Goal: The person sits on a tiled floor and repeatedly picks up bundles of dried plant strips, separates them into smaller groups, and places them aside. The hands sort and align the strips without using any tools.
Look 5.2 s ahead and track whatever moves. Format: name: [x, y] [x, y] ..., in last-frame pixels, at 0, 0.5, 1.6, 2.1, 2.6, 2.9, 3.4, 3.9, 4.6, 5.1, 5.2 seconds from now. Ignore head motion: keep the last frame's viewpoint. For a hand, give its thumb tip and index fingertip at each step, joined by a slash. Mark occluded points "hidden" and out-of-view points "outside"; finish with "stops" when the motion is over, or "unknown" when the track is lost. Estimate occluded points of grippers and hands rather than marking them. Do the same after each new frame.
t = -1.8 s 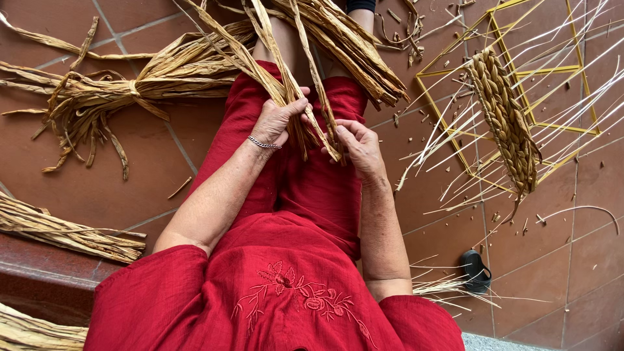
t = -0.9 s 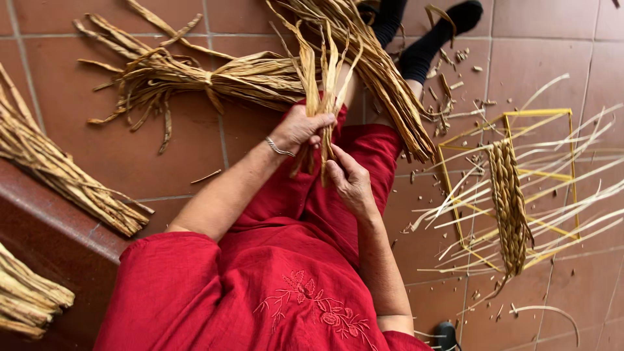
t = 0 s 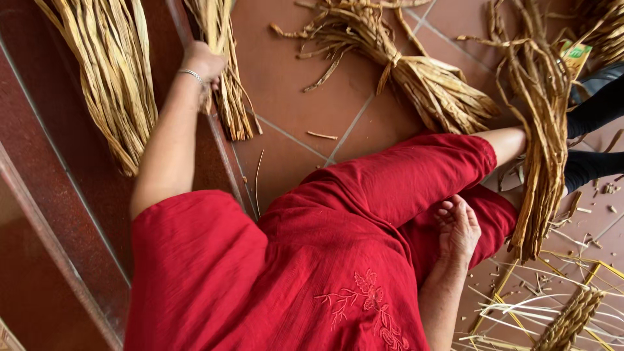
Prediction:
loose bundle of dried brown strips: [544, 127] [544, 127] [544, 127] [544, 127] [544, 127] [543, 184] [606, 235] [606, 235] [612, 224] [623, 199] outside
small bunch of dried strips: [216, 34] [218, 47] [99, 98] hidden hidden hidden hidden hidden hidden hidden hidden
bunch of wide pale dried strips: hidden hidden hidden hidden hidden hidden [504, 192] [480, 197] [473, 189] [393, 32] [394, 13]
left hand: [192, 0]/[191, 6] [175, 10]/[176, 17] [108, 103]/[105, 103] [153, 94]/[100, 93] unknown
right hand: [464, 201]/[457, 197] [470, 198]/[464, 193] [473, 184]/[468, 179] [468, 189]/[463, 183] [517, 246]/[516, 240] [518, 241]/[528, 246] [483, 230]/[489, 237] [474, 242]/[477, 231] [506, 222]/[565, 227] [537, 205]/[580, 194] [566, 203]/[586, 195]

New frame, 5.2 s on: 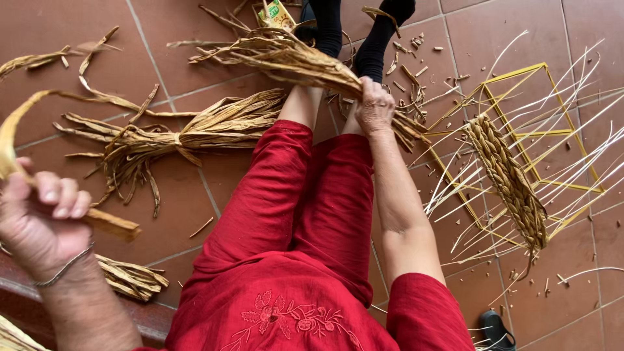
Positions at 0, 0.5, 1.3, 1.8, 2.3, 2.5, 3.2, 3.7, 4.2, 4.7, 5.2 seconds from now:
loose bundle of dried brown strips: [312, 66] [290, 124] [307, 140] [307, 143] [294, 169] [294, 169] [294, 169] [294, 169] [294, 169] [294, 169] [315, 135]
bunch of wide pale dried strips: [12, 161] [158, 165] [279, 156] [280, 158] [280, 159] [291, 159] [292, 165] [289, 164] [286, 164] [269, 162] [180, 149]
left hand: [17, 179]/[32, 178] [162, 171]/[169, 163] [294, 171]/[298, 167] [294, 173]/[298, 169] [296, 173]/[300, 165] [298, 167]/[301, 168] [294, 170]/[299, 170] [292, 166]/[297, 164] [286, 163]/[295, 168] [278, 171]/[284, 170] [191, 148]/[204, 130]
right hand: [359, 86]/[361, 69] [322, 167]/[326, 141] [328, 168]/[331, 154] [332, 170]/[337, 159] [319, 175]/[319, 163] [311, 179]/[308, 169] [297, 168]/[300, 159] [305, 180]/[309, 169] [309, 207]/[308, 195] [329, 196]/[333, 190] [345, 162]/[348, 158]

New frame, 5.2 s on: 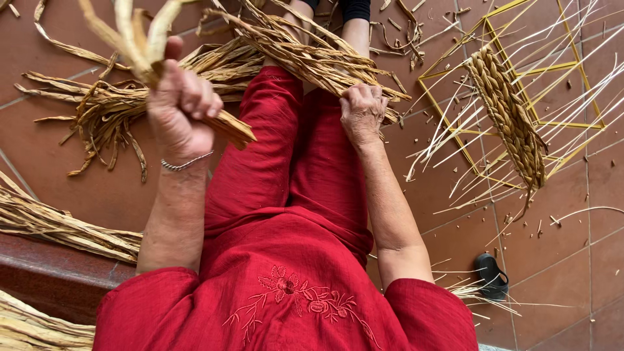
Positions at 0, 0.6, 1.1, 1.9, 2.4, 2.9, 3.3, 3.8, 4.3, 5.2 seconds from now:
loose bundle of dried brown strips: [307, 57] [315, 50] [315, 50] [315, 50] [316, 54] [317, 52] [329, 64] [316, 53] [304, 41] [316, 41]
bunch of wide pale dried strips: [156, 73] [267, 96] [269, 101] [268, 98] [251, 98] [261, 98] [281, 107] [239, 95] [112, 81] [276, 100]
left hand: [168, 69]/[181, 51] [282, 99]/[289, 94] [288, 104]/[288, 104] [288, 100]/[286, 99] [267, 97]/[270, 96] [275, 100]/[284, 101] [288, 111]/[298, 110] [249, 96]/[259, 96] [138, 73]/[141, 65] [295, 106]/[296, 100]
right hand: [340, 99]/[344, 94] [326, 94]/[322, 85] [309, 118]/[307, 117] [305, 134]/[302, 125] [378, 81]/[381, 71] [350, 106]/[357, 101] [302, 125]/[304, 123] [354, 100]/[359, 90] [342, 72]/[345, 72] [332, 90]/[327, 68]

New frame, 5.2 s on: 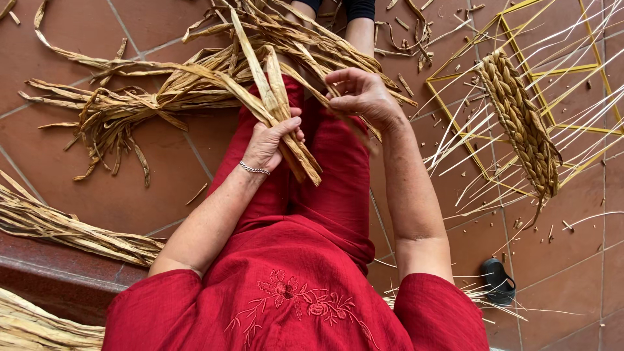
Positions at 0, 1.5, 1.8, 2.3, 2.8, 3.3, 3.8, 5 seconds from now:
bunch of wide pale dried strips: [275, 112] [252, 102] [255, 102] [260, 105] [266, 109] [257, 111] [263, 109] outside
left hand: [295, 118]/[296, 111] [267, 106]/[275, 108] [268, 106]/[276, 111] [278, 113]/[284, 108] [283, 118]/[290, 114] [276, 113]/[285, 112] [287, 118]/[283, 103] outside
right hand: [332, 103]/[328, 79] [361, 108]/[370, 100] [365, 99]/[365, 103] [452, 168]/[446, 162] [425, 151]/[438, 136] [314, 132]/[309, 125] [355, 135]/[330, 113] [310, 86]/[300, 91]

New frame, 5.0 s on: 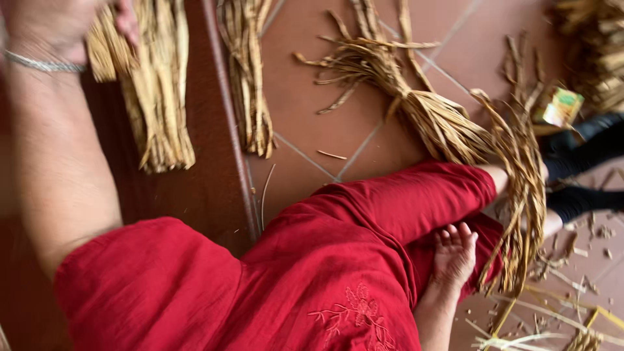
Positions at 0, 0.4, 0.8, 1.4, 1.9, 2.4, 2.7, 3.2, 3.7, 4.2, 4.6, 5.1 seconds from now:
loose bundle of dried brown strips: [522, 180] [522, 180] [522, 180] [522, 180] [522, 180] [522, 180] [522, 180] [522, 180] [515, 241] [540, 250] [582, 272] [582, 272]
bunch of wide pale dried strips: [112, 24] [128, 105] [140, 111] hidden hidden hidden hidden hidden hidden hidden hidden hidden
bunch of narrow tan dried strips: hidden hidden hidden hidden [478, 251] [476, 251] [474, 246] [483, 251] [479, 236] [478, 231] [481, 242] [471, 234]
left hand: [133, 12]/[128, 6] [144, 109]/[132, 105] [160, 120]/[120, 107] [165, 99]/[153, 85] [435, 224]/[440, 223] [472, 259]/[464, 254] [466, 254]/[466, 253] [469, 255]/[466, 258] [469, 247]/[466, 250] [468, 250]/[468, 248] [468, 244]/[466, 242] [465, 237]/[466, 238]
right hand: [479, 233]/[464, 222] [468, 224]/[461, 219] [466, 225]/[461, 221] [446, 241]/[446, 233] [508, 316]/[508, 311] [466, 305]/[470, 303] [479, 312]/[483, 311] [452, 294]/[453, 292] [487, 295]/[500, 300] [487, 300]/[486, 299] [471, 295]/[455, 290] [479, 304]/[484, 308]

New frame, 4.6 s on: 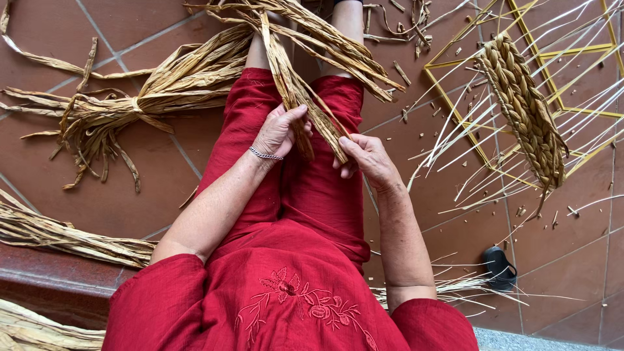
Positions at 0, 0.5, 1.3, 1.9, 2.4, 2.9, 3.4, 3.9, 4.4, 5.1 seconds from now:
loose bundle of dried brown strips: [322, 39] [322, 39] [322, 39] [322, 39] [322, 39] [309, 20] [319, 19] [310, 26] [308, 55] [316, 53]
bunch of narrow tan dried strips: [295, 98] [289, 100] [285, 97] [294, 104] [292, 105] [282, 95] [282, 92] [283, 91] [290, 96] [287, 95]
right hand: [343, 138]/[335, 148] [374, 123]/[384, 118] [361, 100]/[358, 99] [331, 158]/[333, 126] [316, 143]/[315, 128] [342, 58]/[353, 33] [353, 34]/[353, 33] [343, 64]/[347, 53] [322, 88]/[321, 83] [339, 95]/[336, 76]

